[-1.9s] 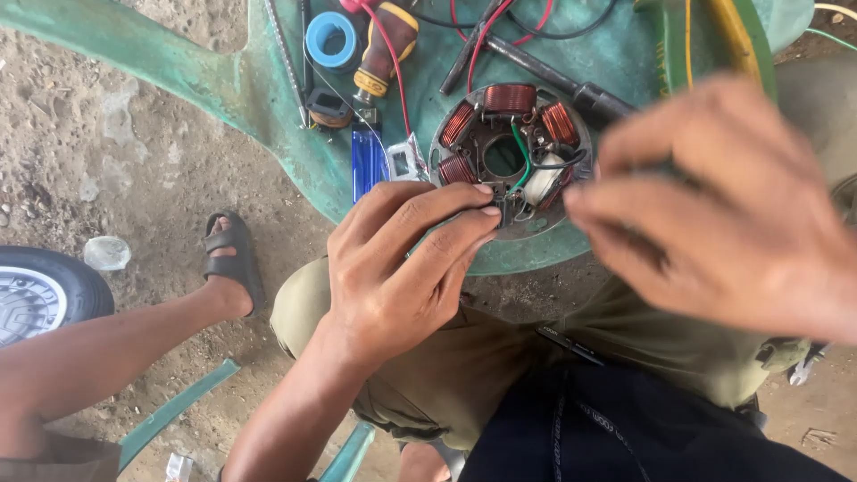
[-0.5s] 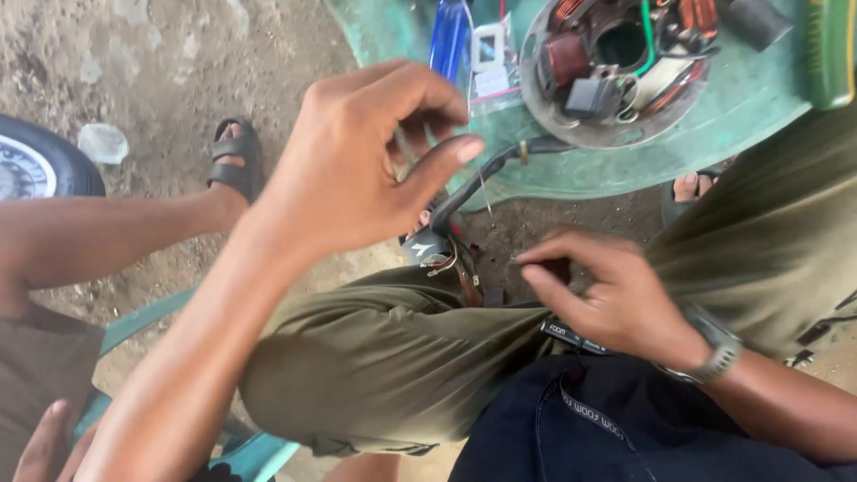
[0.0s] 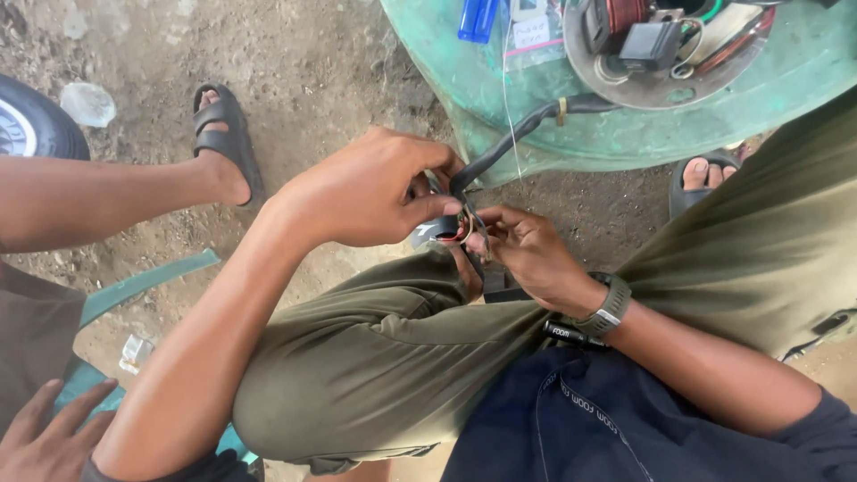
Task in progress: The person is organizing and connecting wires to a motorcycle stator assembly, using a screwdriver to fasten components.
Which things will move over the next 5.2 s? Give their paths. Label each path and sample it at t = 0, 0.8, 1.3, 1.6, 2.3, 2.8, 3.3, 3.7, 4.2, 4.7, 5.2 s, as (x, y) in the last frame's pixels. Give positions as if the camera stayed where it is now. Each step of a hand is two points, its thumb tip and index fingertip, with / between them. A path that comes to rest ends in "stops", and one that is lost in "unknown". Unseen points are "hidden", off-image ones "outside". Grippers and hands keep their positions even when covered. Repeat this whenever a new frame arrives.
round stator with copper coils: (667, 27) (667, 27) (667, 27) (667, 27) (667, 27) (667, 27) (677, 11) (682, 12) (685, 9) outside outside
black sleeved wire harness: (479, 166) (489, 155) (491, 154) (491, 155) (518, 188) (524, 225) (524, 225) (524, 225) (524, 225) (524, 225) (577, 254)
left hand: (456, 208)/(440, 191) (471, 208)/(446, 212) (474, 209)/(452, 213) (479, 207)/(453, 215) (561, 138)/(522, 113) (635, 82)/(628, 44) (685, 57)/(678, 32) (690, 54)/(680, 30) (687, 58)/(685, 22) outside (698, 91)/(699, 45)
right hand: (469, 241)/(463, 227) (456, 240)/(473, 257) (453, 252)/(474, 266) (455, 257)/(471, 272) (570, 286)/(582, 236) (563, 316)/(578, 235) (664, 132)/(696, 92) (641, 108)/(677, 83) (688, 97)/(725, 93) (787, 36)/(796, 3) (811, 28)/outside

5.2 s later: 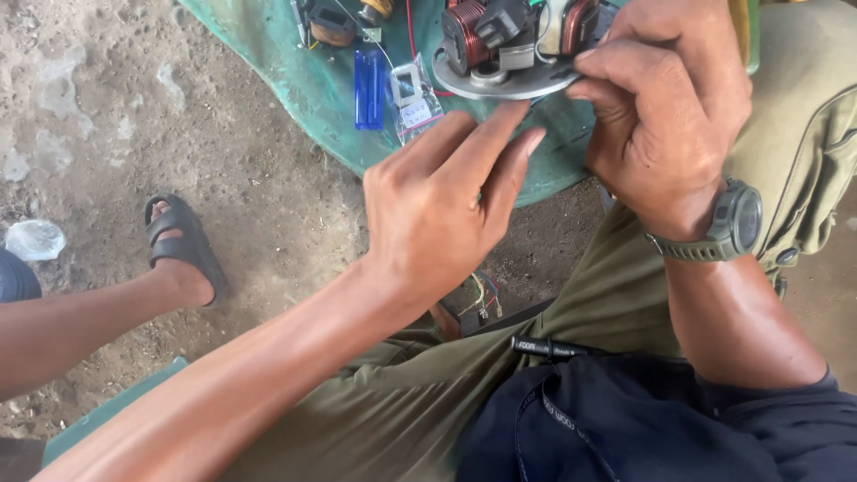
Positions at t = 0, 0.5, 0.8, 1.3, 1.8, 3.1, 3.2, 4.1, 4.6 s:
round stator with copper coils: (520, 33) (514, 29) (507, 33) (509, 43) (518, 58) (509, 79) (510, 83) stops
black sleeved wire harness: (479, 288) (495, 138) (489, 139) hidden hidden (471, 219) (471, 221) (457, 234) (456, 235)
left hand: (532, 137)/(522, 103) (528, 106)/(530, 101) (523, 114)/(528, 112) (526, 127)/(534, 133) (536, 138)/(520, 169) (481, 262)/(452, 239) (486, 268)/(447, 216) (466, 309)/(468, 294) (468, 305)/(468, 302)
right hand: (584, 82)/(588, 47) (574, 84)/(582, 54) (562, 87)/(559, 59) (577, 54)/(547, 66) (578, 92)/(553, 94) (552, 119)/(566, 102) (549, 121)/(564, 108) (542, 255)/(544, 251) (504, 286)/(483, 282)

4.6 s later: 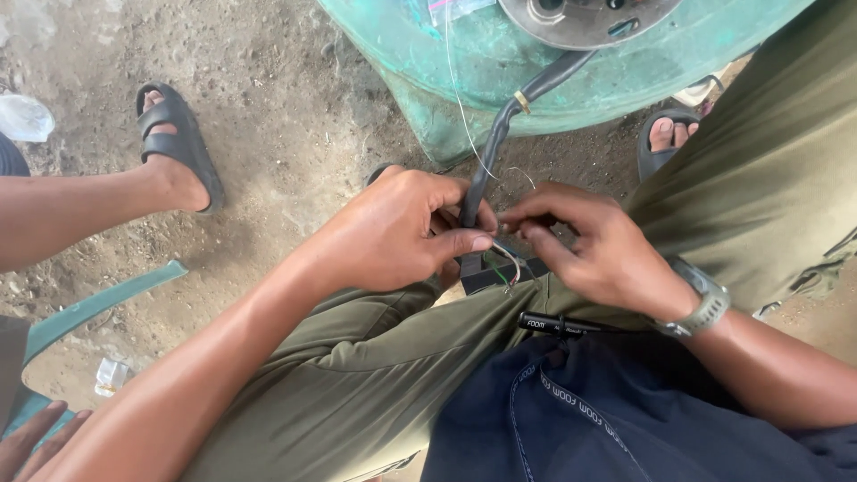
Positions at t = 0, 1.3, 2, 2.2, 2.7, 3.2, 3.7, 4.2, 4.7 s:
black sleeved wire harness: (485, 163) (486, 150) (482, 147) (482, 150) (476, 147) (485, 144) (490, 148) (501, 175) (543, 195)
left hand: (489, 244)/(489, 240) (490, 231)/(490, 236) (487, 232)/(495, 236) (486, 234)/(495, 237) (505, 208)/(511, 214) (460, 158)/(494, 215) (469, 159)/(502, 213) (478, 111)/(534, 167) (540, 118)/(580, 182)
right hand: (530, 229)/(506, 222) (504, 254)/(508, 257) (506, 286)/(506, 266) (508, 283)/(515, 267) (518, 259)/(508, 257) (480, 292)/(473, 292) (479, 298)/(468, 289) (502, 326)/(484, 315) (507, 358)/(500, 353)

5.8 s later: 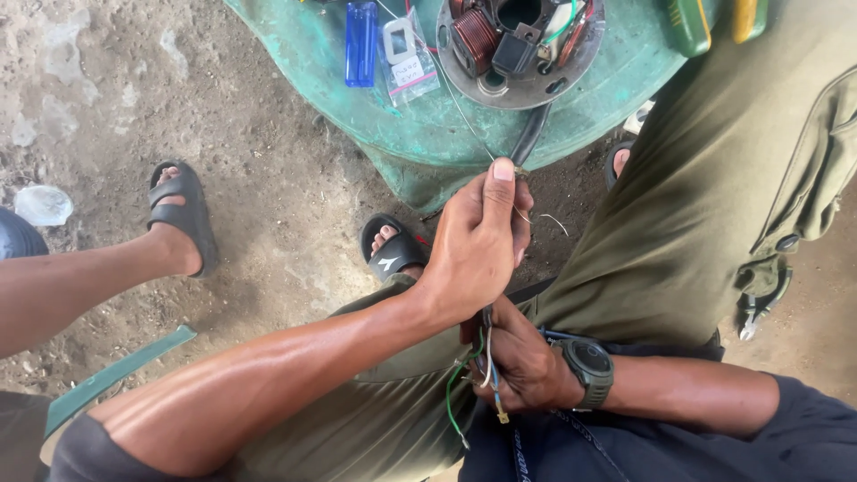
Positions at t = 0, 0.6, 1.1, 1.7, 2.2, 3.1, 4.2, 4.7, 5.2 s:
black sleeved wire harness: (509, 214) (474, 214) (492, 214) (496, 215) (490, 223) (486, 211) (527, 211) (535, 216) (553, 209)
left hand: (502, 162)/(524, 215) (477, 146)/(522, 192) (498, 161)/(523, 209) (501, 162)/(523, 208) (460, 176)/(534, 219) (478, 222)/(526, 201) (524, 218)/(569, 199) (517, 170)/(566, 174) (541, 164)/(578, 183)
right hand: (478, 364)/(477, 365) (470, 361)/(468, 350) (476, 344)/(465, 349) (473, 345)/(458, 336) (537, 341)/(495, 337) (556, 303)/(565, 307) (572, 328)/(578, 344) (585, 367)/(580, 359) (581, 380)/(591, 363)

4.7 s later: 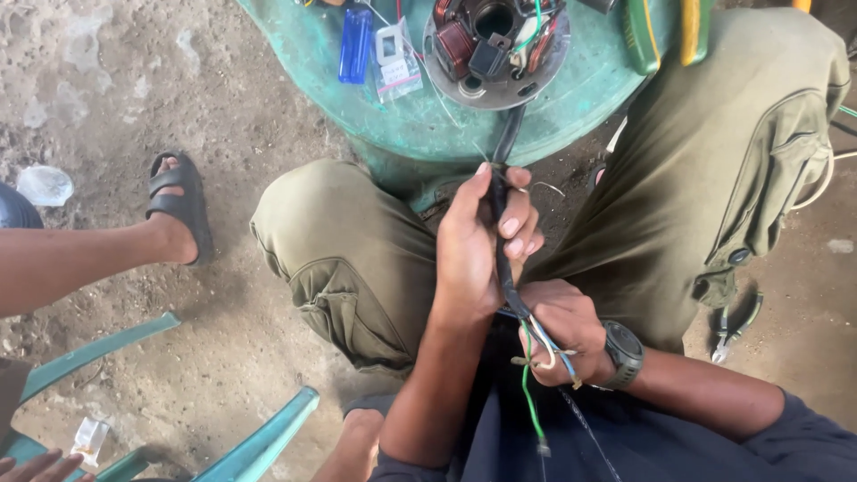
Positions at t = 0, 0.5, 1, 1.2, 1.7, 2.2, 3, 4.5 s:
round stator with copper coils: (495, 40) (495, 40) (495, 40) (495, 40) (495, 40) (501, 35) (498, 55) (491, 67)
black sleeved wire harness: (498, 212) (512, 205) (513, 202) (513, 200) (494, 201) stops
left hand: (483, 167)/(525, 174) (502, 161)/(533, 181) (503, 159)/(535, 166) (504, 158)/(538, 166) (439, 184)/(432, 159) (495, 60)/(515, 12) (506, 48)/(497, 19) (509, 65)/outside
right hand: (528, 347)/(531, 346) (523, 357)/(539, 348) (521, 326)/(535, 328) (520, 328)/(536, 327) (615, 338)/(578, 232) (558, 97)/(596, 32) (544, 78)/(570, 39) (523, 107)/(576, 45)

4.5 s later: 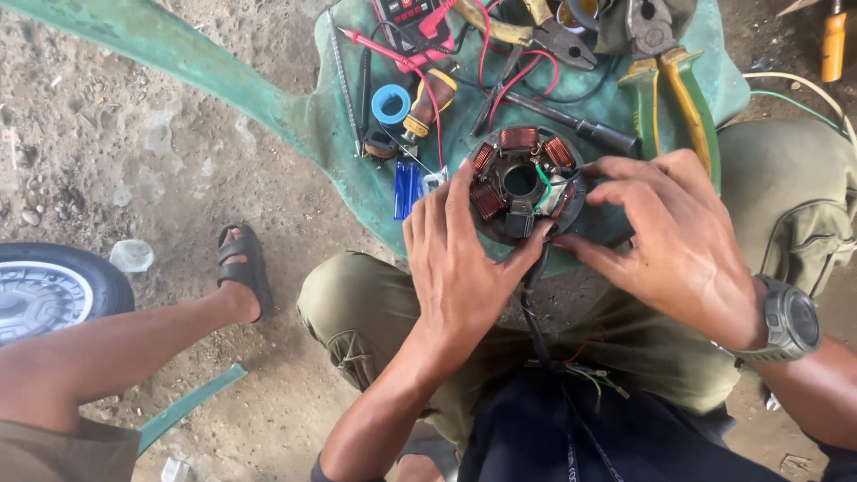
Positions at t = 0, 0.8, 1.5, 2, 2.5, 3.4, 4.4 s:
round stator with copper coils: (525, 185) (527, 212) (532, 216) (531, 210) (530, 211) (534, 214) (535, 222)
small silver screw: hidden hidden hidden hidden (489, 97) (558, 159) (555, 176)
left hand: (544, 220)/(467, 160) (511, 252)/(494, 166) (507, 254)/(492, 191) (495, 249)/(481, 217) (482, 241)/(479, 222) (486, 241)/(477, 226) (490, 234)/(487, 225)
right hand: (558, 245)/(603, 196) (464, 65)/(463, 65) (474, 64)/(491, 66) unknown

